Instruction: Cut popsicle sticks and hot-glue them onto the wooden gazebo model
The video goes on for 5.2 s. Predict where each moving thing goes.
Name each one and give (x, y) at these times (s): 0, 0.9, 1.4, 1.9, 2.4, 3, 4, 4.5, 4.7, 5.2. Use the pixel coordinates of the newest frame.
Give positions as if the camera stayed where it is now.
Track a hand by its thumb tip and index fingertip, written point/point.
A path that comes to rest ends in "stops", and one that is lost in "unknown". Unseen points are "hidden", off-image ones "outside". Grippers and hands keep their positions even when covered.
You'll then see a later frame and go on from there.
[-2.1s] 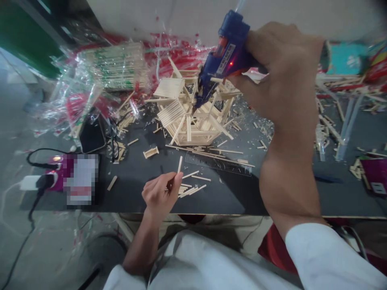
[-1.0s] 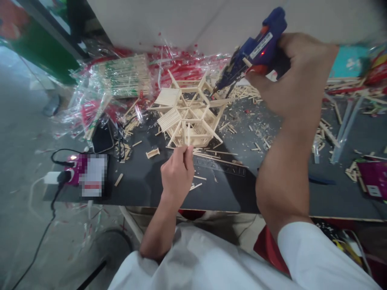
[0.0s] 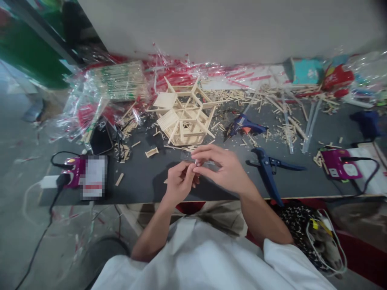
short wooden stick: (196, 163) (185, 159) (183, 130) stops
left hand: (196, 165)/(198, 174) (189, 163)/(184, 180) (171, 162)/(175, 166) (166, 162)/(170, 165) (170, 117)/(175, 121) (183, 115)/(184, 120) (186, 118)/(184, 121) (185, 117)/(184, 121) (183, 116)/(182, 121) (171, 86)/(167, 102)
right hand: (195, 168)/(192, 162) (189, 173)/(184, 166) (190, 138)/(176, 117) (189, 138)/(179, 120) (191, 139)/(186, 130) (186, 131)/(185, 147) (184, 133)/(187, 148) (183, 132)/(184, 145) (183, 133)/(182, 145) (208, 151)/(205, 158)

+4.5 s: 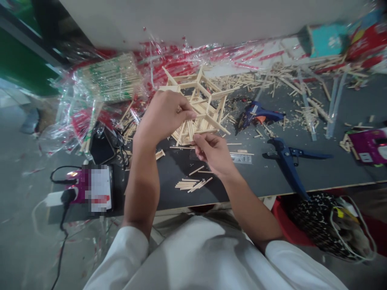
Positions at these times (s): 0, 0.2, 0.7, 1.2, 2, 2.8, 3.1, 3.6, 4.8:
blue hot glue gun: (256, 113) (256, 113) (256, 113) (256, 113) (256, 113) (256, 113) (256, 113) (256, 113) (270, 100)
left hand: (193, 113)/(191, 118) (190, 113)/(189, 119) (174, 78)/(171, 98) (156, 91)/(158, 77) (157, 88)/(154, 81) (204, 184)/(201, 185) (201, 182)/(202, 183) (197, 181)/(197, 179) (139, 182)/(139, 180)
right hand: (193, 133)/(194, 146) (194, 133)/(192, 146) (224, 150)/(219, 157) (249, 167)/(246, 168) (251, 168)/(247, 169) (246, 168)/(242, 170) (246, 168)/(242, 170) (246, 170)/(242, 173) (263, 114)/(278, 99)

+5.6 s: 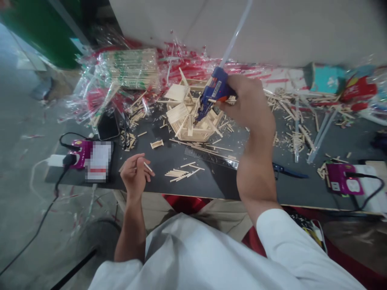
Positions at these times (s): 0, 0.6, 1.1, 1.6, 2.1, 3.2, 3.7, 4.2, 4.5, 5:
blue hot glue gun: (214, 90) (214, 91) (213, 92) (223, 82) (225, 78) (223, 79) (262, 73) (250, 120) (252, 123) (252, 123)
short wooden stick: (148, 168) (147, 165) (146, 160) (141, 159) (131, 160) (144, 166) (147, 166) (132, 159) (147, 162) hidden
left hand: (143, 156)/(143, 155) (141, 154)/(143, 153) (144, 153)/(136, 147) (149, 156)/(137, 149) (138, 157)/(137, 154) (138, 155)/(145, 156) (141, 155)/(146, 166) (134, 158)/(140, 165) (149, 165)/(154, 164) (171, 170)/(172, 174)
right hand: (221, 103)/(222, 97) (225, 103)/(224, 98) (222, 105)/(222, 99) (228, 100)/(227, 90) (229, 95)/(227, 87) (229, 89)/(222, 81) (256, 92)/(260, 76) (254, 124)/(257, 121) (253, 102)/(253, 93) (176, 167)/(171, 171)

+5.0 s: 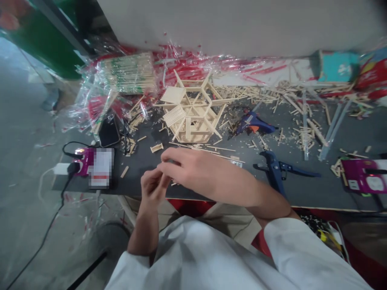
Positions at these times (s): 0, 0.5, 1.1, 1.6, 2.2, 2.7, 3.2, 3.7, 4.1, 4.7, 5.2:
left hand: (169, 176)/(171, 179) (168, 171)/(170, 182) (180, 166)/(185, 169) (179, 122)/(181, 119) (188, 114)/(190, 118) (190, 113)/(190, 119) (192, 113)/(190, 119) (191, 110)/(186, 120) (193, 110)/(187, 120) (194, 116)/(190, 120) (175, 80)/(168, 101)
right hand: (173, 173)/(168, 177) (172, 172)/(162, 167) (197, 137)/(191, 118) (193, 138)/(189, 117) (194, 138)/(190, 125) (194, 138)/(188, 124) (193, 140)/(188, 125) (192, 138)/(188, 127) (192, 137)/(189, 128) (253, 118)/(258, 109) (251, 133)/(265, 121)

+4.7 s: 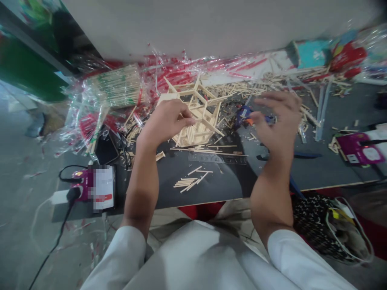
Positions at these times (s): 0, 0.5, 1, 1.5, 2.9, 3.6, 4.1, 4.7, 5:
blue hot glue gun: (246, 116) (249, 117) (248, 115) (245, 116) (282, 42) (222, 72) (220, 78) stops
wooden gazebo model: (190, 111) (190, 111) (190, 111) (191, 110) (193, 108) (192, 97) stops
left hand: (193, 119)/(190, 123) (169, 87)/(165, 108) (190, 121)/(188, 112) (196, 130)/(204, 115) (184, 140)/(189, 112) (186, 125)/(186, 103) (186, 126)/(192, 106) (187, 129)/(193, 108) (186, 130)/(193, 109)
right hand: (251, 112)/(253, 103) (249, 127)/(259, 113) (246, 125)/(253, 114) (245, 124)/(251, 114) (254, 76)/(284, 62) (226, 94)/(229, 78) (227, 95)/(226, 83) (225, 96)/(222, 86) (227, 95)/(223, 88)

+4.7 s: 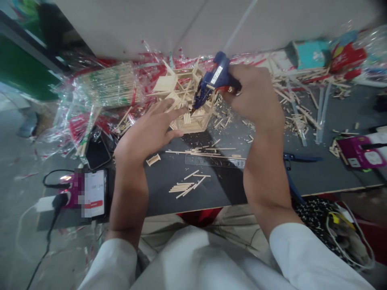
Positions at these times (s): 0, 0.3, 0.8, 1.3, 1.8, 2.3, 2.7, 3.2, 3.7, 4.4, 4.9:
blue hot glue gun: (214, 79) (215, 79) (222, 63) (220, 66) (218, 66) (258, 54) (247, 115) (244, 117) stops
short wooden stick: (192, 174) (192, 174) (192, 174) (192, 174) (192, 174) (192, 174) (192, 174) (189, 176) (186, 162) (192, 130) (193, 118)
left hand: (182, 131)/(189, 109) (181, 133)/(188, 110) (184, 136)/(190, 110) (183, 137)/(189, 108) (183, 136)/(189, 108) (179, 137)/(183, 112) (176, 140)/(182, 118) (177, 135)/(182, 119) (177, 119)/(176, 107) (196, 124)/(187, 139) (178, 110)/(177, 114)
right hand: (222, 97)/(220, 86) (224, 95)/(221, 88) (230, 85)/(226, 64) (228, 83)/(223, 62) (229, 82)/(221, 61) (243, 81)/(256, 65) (247, 122)/(257, 114) (198, 172)/(194, 174) (193, 161)/(193, 164) (193, 131)/(194, 142) (192, 113)/(199, 130)

